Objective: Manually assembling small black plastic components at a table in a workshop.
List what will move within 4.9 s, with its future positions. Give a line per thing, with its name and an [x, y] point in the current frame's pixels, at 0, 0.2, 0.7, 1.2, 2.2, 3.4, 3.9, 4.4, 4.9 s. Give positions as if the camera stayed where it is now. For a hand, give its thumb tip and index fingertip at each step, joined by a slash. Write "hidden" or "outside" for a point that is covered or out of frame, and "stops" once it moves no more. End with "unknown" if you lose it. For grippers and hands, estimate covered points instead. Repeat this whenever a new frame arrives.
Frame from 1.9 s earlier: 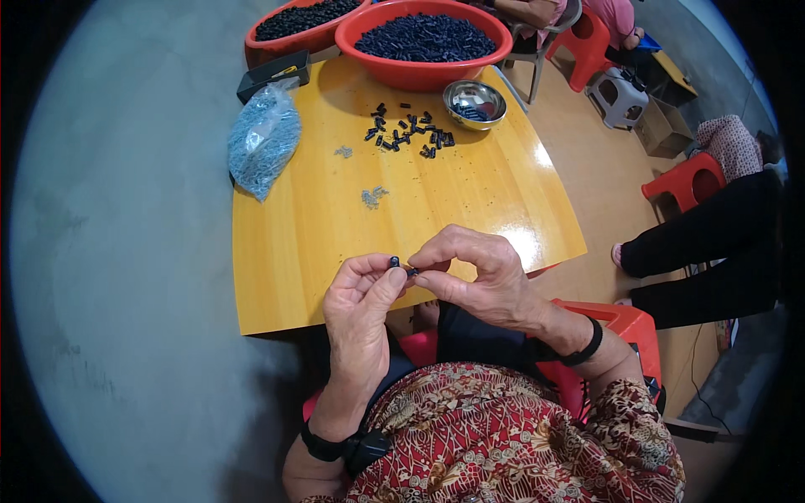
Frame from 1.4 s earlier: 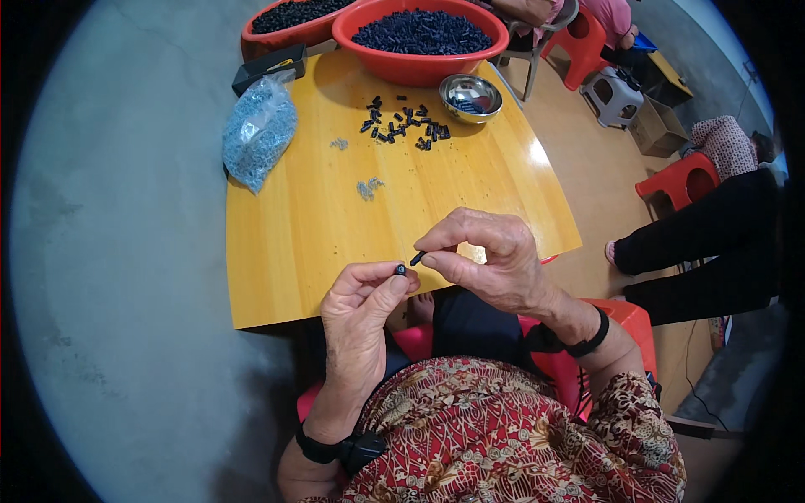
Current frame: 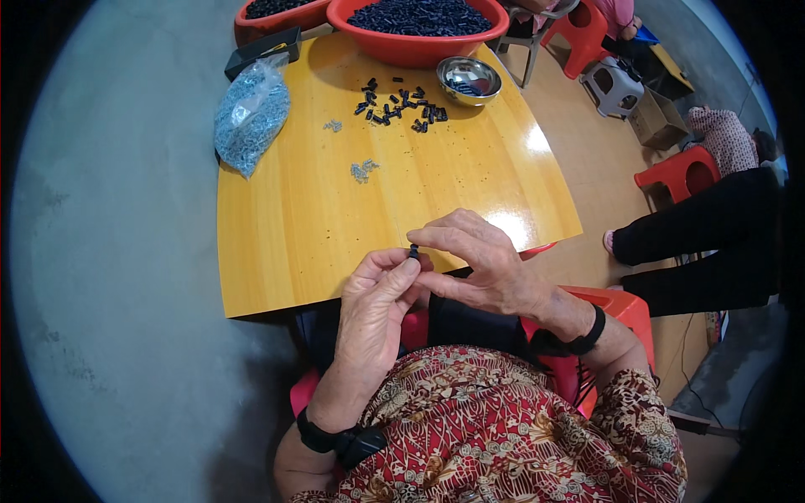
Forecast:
small dark plastic sleeve: [414, 255] [419, 262] [419, 263] [423, 262] [426, 267] [428, 275] [430, 266] [430, 263] [436, 267]
small black plastic insert: [414, 246] [419, 251] [420, 256] [424, 254] [426, 254] [428, 267] [433, 257] [430, 256] [437, 256]
left hand: [404, 262]/[407, 254] [403, 260]/[412, 255] [410, 267]/[422, 260] [415, 267]/[424, 260] [400, 259]/[421, 258] [419, 280]/[428, 275] [423, 275]/[430, 265] [424, 268]/[429, 261] [415, 257]/[430, 260]
right hand: [427, 274]/[417, 234] [427, 271]/[424, 239] [434, 272]/[424, 250] [438, 262]/[429, 248] [433, 279]/[433, 247] [441, 278]/[435, 256] [448, 265]/[442, 248] [442, 276]/[442, 251] [442, 281]/[445, 249]

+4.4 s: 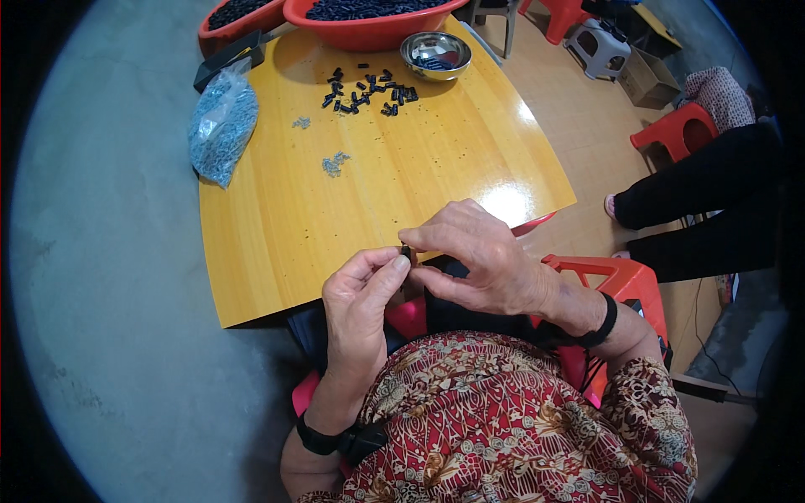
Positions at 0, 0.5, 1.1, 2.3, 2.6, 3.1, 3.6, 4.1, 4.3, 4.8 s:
small dark plastic sleeve: [406, 254] [414, 258] [413, 257] [414, 262] [418, 265] hidden hidden hidden [388, 266] [411, 237]
small black plastic insert: [405, 246] [414, 245] [412, 251] hidden hidden hidden hidden hidden [391, 256] [413, 228]
left hand: [400, 260]/[407, 252] [389, 249]/[408, 249] [404, 257]/[412, 252] [407, 262]/[415, 260] [402, 260]/[411, 260] [390, 231]/[416, 216] [388, 238]/[411, 230] [377, 235]/[408, 235] [341, 226]/[392, 218] [386, 242]/[403, 238]
right hand: [421, 266]/[416, 241] [423, 270]/[420, 237] [421, 271]/[419, 241] [421, 269]/[431, 252] [421, 274]/[436, 254] [395, 286]/[407, 261] [389, 304]/[391, 269] [388, 299]/[393, 272] [386, 283]/[403, 260] [408, 248]/[430, 227]

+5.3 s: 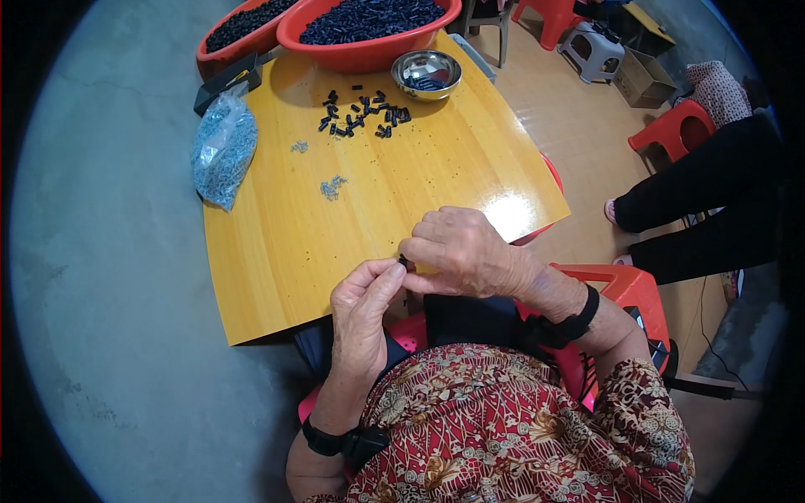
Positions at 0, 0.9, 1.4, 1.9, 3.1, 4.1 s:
small dark plastic sleeve: [402, 262] [406, 265] [403, 241] [425, 71] hidden hidden
small black plastic insert: [409, 252] [412, 259] [412, 235] hidden hidden hidden
left hand: [392, 269]/[403, 265] [392, 270]/[404, 269] [378, 257]/[395, 263] [359, 263]/[374, 266] [328, 268]/[340, 270] [346, 282]/[351, 275]
right hand: [408, 274]/[418, 254] [427, 261]/[419, 249] [427, 235]/[420, 225] [440, 71]/[442, 68] [363, 125]/[363, 122] [367, 295]/[364, 280]

